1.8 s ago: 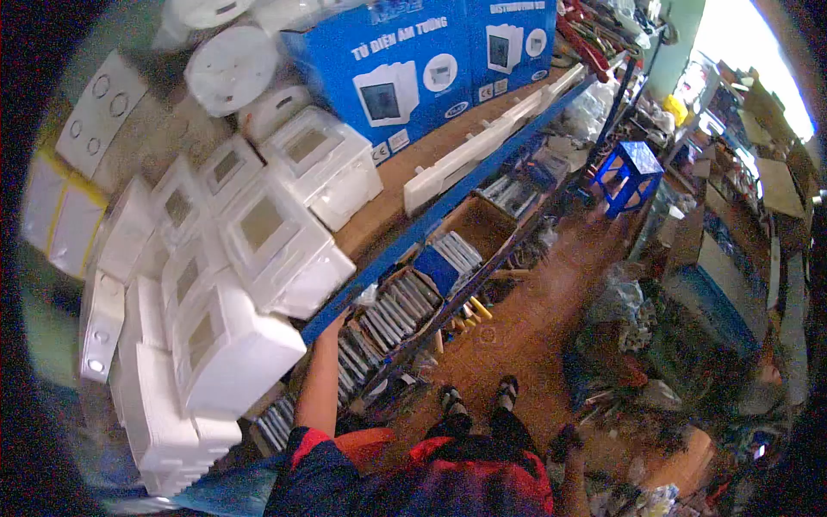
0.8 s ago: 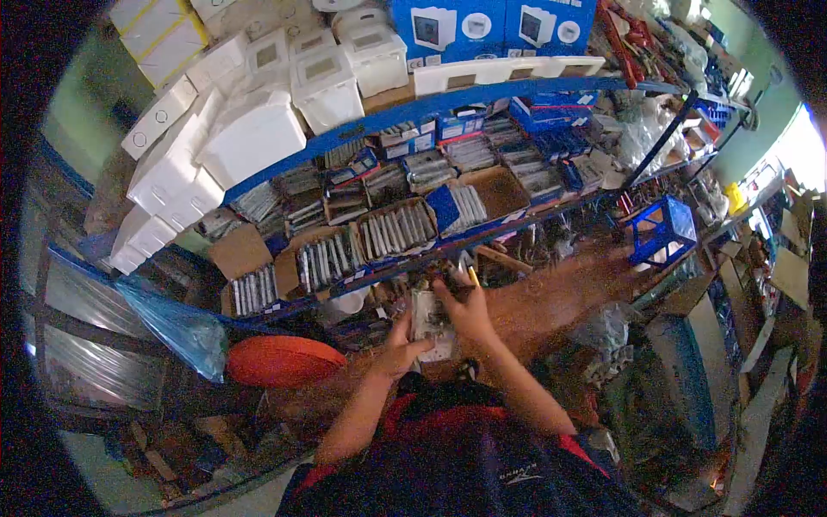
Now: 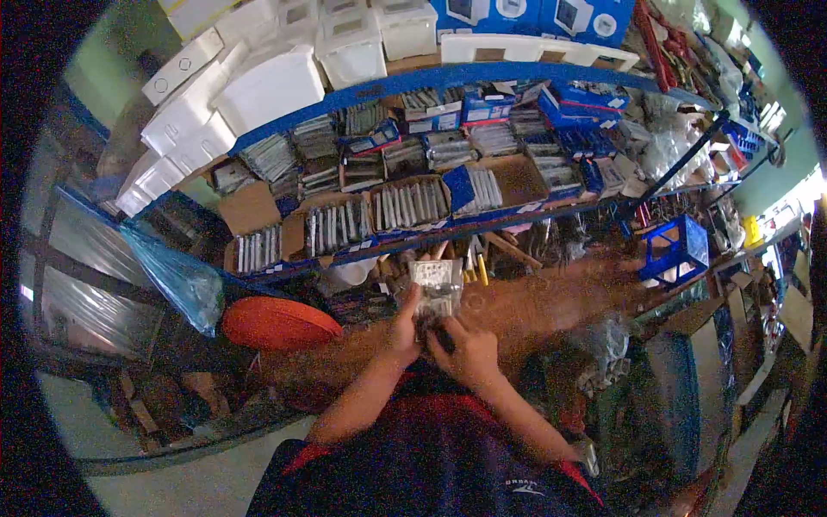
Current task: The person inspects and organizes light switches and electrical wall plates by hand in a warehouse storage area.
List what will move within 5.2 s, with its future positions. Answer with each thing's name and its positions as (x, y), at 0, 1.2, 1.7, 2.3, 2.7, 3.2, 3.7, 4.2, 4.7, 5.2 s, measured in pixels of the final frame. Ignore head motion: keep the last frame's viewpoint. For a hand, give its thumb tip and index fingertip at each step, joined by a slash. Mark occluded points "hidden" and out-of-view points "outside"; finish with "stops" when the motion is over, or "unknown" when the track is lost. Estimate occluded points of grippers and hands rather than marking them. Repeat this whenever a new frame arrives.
plastic-wrapped white socket plate: (437, 292) (426, 320) (414, 309) (419, 304) (396, 297) (440, 324) (442, 329) (447, 339) (447, 338) (448, 347)
small dark rag: (438, 336) (427, 353) (439, 360) (415, 363) (463, 349) (473, 316) (491, 312) (469, 313) (479, 308) (473, 315)
left hand: (414, 282)/(432, 269) (393, 312)/(435, 297) (380, 294)/(423, 275) (386, 306)/(427, 288) (369, 286)/(396, 270) (426, 303)/(418, 276) (407, 298)/(434, 287) (407, 300)/(433, 301) (409, 303)/(438, 305) (428, 311)/(441, 309)
right hand: (437, 338)/(447, 322) (438, 363)/(430, 334) (454, 379)/(448, 357) (423, 364)/(419, 326) (468, 356)/(462, 339) (452, 329)/(477, 279) (480, 306)/(480, 296) (468, 323)/(476, 299) (477, 319)/(485, 298) (472, 324)/(483, 305)

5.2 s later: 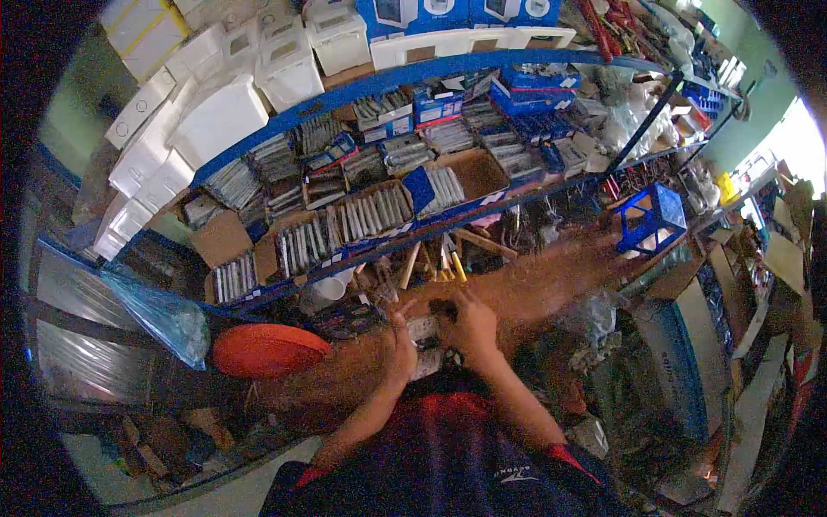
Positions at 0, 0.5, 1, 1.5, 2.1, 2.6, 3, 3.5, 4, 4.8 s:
plastic-wrapped white socket plate: (425, 345) (425, 344) (414, 322) (405, 319) (417, 309) (471, 286) (499, 288) (493, 274) (497, 281) (502, 295)
small dark rag: (445, 310) (449, 312) (423, 344) (482, 319) (460, 339) hidden hidden hidden hidden hidden
left hand: (398, 312)/(413, 309) (395, 316)/(407, 300) (370, 305)/(399, 289) (354, 304)/(383, 290) (380, 296)/(396, 285) (414, 246)/(423, 247) (384, 116)/(379, 116) (388, 104)/(382, 98) (393, 102)/(387, 94) (363, 112)/(360, 96)
right hand: (445, 319)/(453, 299) (445, 317)/(447, 302) (423, 358)/(425, 342) (469, 335)/(476, 319) (455, 342)/(460, 326) (473, 311)/(472, 309) (492, 301)/(492, 310) (487, 283)/(488, 289) (489, 292)/(489, 298) (494, 307)/(496, 311)

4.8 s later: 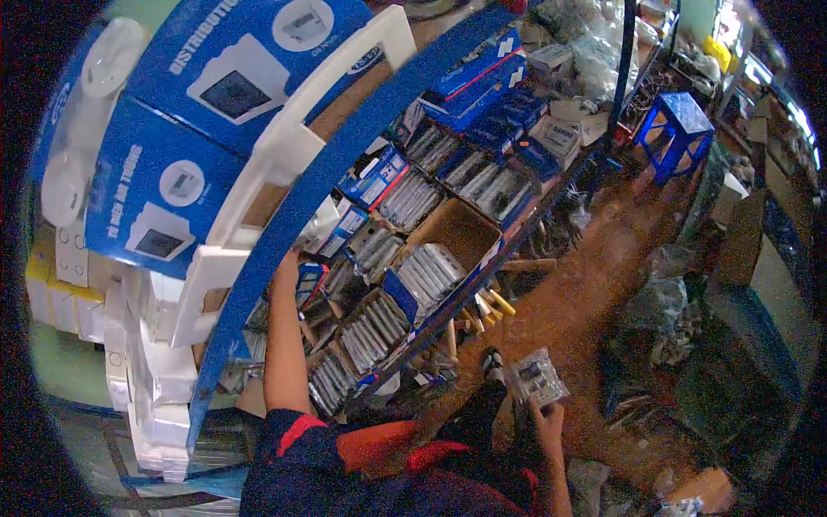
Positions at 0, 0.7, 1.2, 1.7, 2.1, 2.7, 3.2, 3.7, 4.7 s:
plastic-wrapped white socket plate: (538, 379) (531, 397) (541, 380) (534, 362) (532, 362) (530, 365) (522, 375) (513, 376) (529, 378)
plastic-wrapped white wall plate: (317, 226) (325, 288) hidden hidden hidden hidden hidden hidden hidden
left hand: (296, 245)/(284, 229) (289, 301)/(294, 290) (296, 187)/(291, 188) (311, 183)/(306, 181) (310, 190)/(306, 186) (324, 202)/(324, 190) stops
right hand: (531, 401)/(537, 397) (532, 428)/(533, 420) (534, 405)/(539, 402) (523, 385)/(532, 385) (521, 383)/(528, 384) (521, 385)/(528, 388) (514, 396)/(521, 398) (505, 396)/(512, 401) (515, 398)/(521, 400)

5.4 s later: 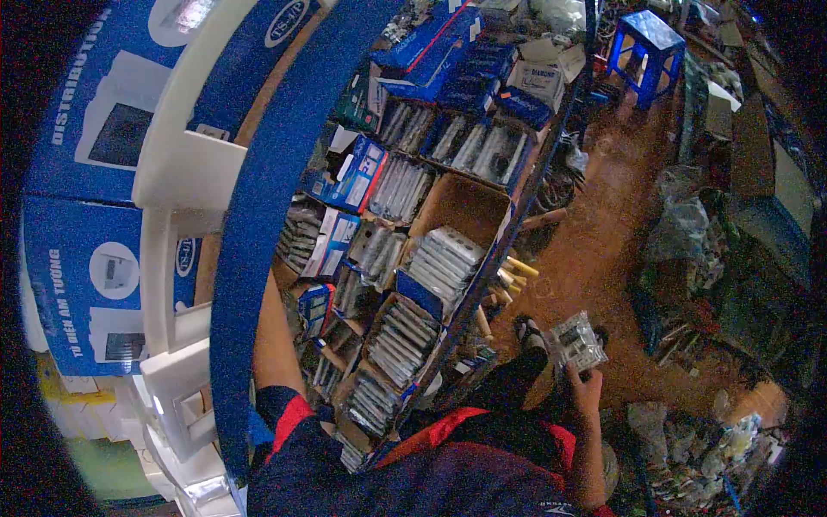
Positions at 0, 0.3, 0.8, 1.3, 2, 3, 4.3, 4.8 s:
plastic-wrapped white wall plate: hidden hidden hidden (295, 236) hidden hidden (301, 210) (301, 211)
left hand: (260, 207)/(249, 207) (260, 210)/(250, 212) (258, 208)/(248, 212) (253, 213)/(266, 207) (290, 205)/(287, 202) (299, 212)/(298, 205) (301, 205)/(287, 191) (295, 213)/(276, 202)

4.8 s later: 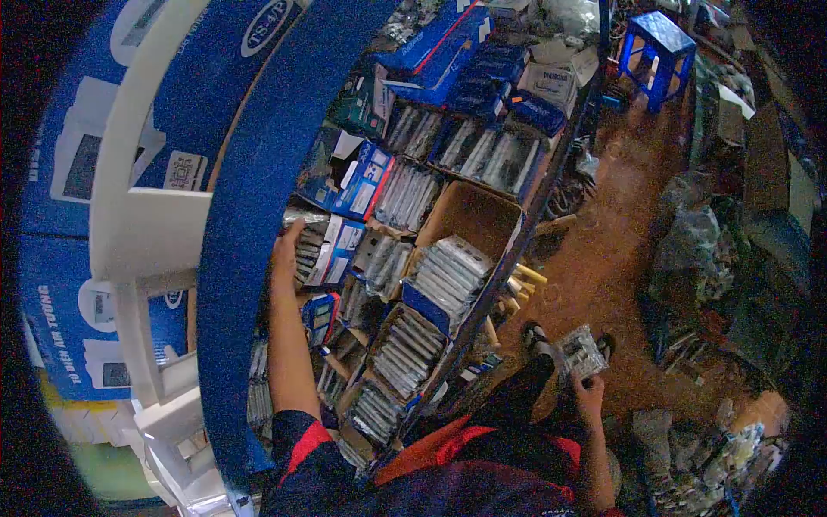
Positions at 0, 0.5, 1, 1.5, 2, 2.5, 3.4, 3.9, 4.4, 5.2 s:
left hand: (297, 222)/(278, 210) (284, 219)/(266, 219) (262, 213)/(260, 226) (291, 203)/(293, 208) (283, 211)/(279, 215) (277, 235)/(278, 223) (295, 217)/(295, 199) (295, 223)/(296, 209) (322, 231)/(301, 198) (322, 225)/(316, 216)

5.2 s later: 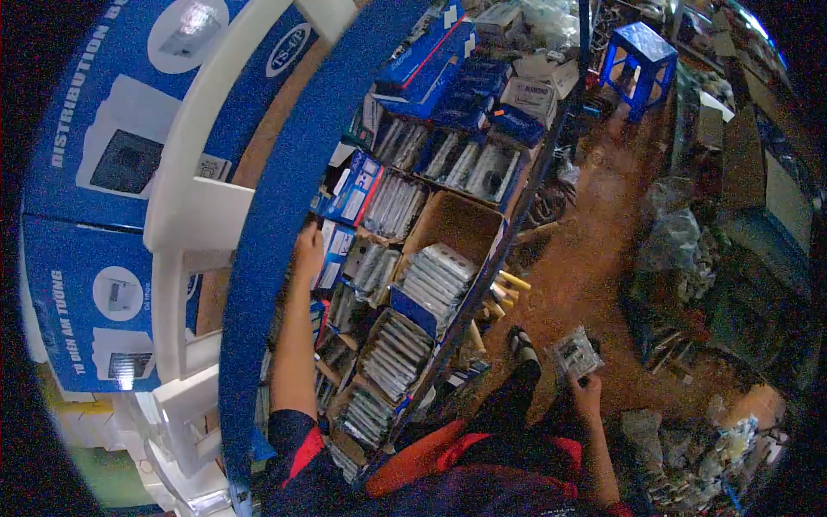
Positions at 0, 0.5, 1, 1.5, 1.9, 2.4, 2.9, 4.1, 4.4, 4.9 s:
plastic-wrapped white socket plate: (576, 354) (569, 353) (547, 373) (528, 462) (537, 488) (533, 473) (358, 397) hidden hidden hidden
small dark rag: hidden hidden hidden hidden hidden hidden (597, 426) (579, 436) (574, 437) (586, 436)
left hand: (314, 233)/(307, 224) (312, 233)/(302, 227) (454, 405)/(452, 394) (489, 493)/(481, 471) (534, 511)/(510, 496) (537, 480)/(528, 468) (367, 410)/(347, 403) (363, 324)/(351, 313) (362, 331)/(355, 319) (344, 319)/(341, 314)
right hand: (568, 376)/(578, 376) (562, 375)/(568, 374) (560, 399)/(559, 392) (557, 476)/(549, 455) (552, 487)/(548, 467) (541, 487)/(543, 480) (606, 408)/(597, 405) (590, 419)/(583, 419) (586, 418)/(582, 420) (593, 419)/(590, 419)

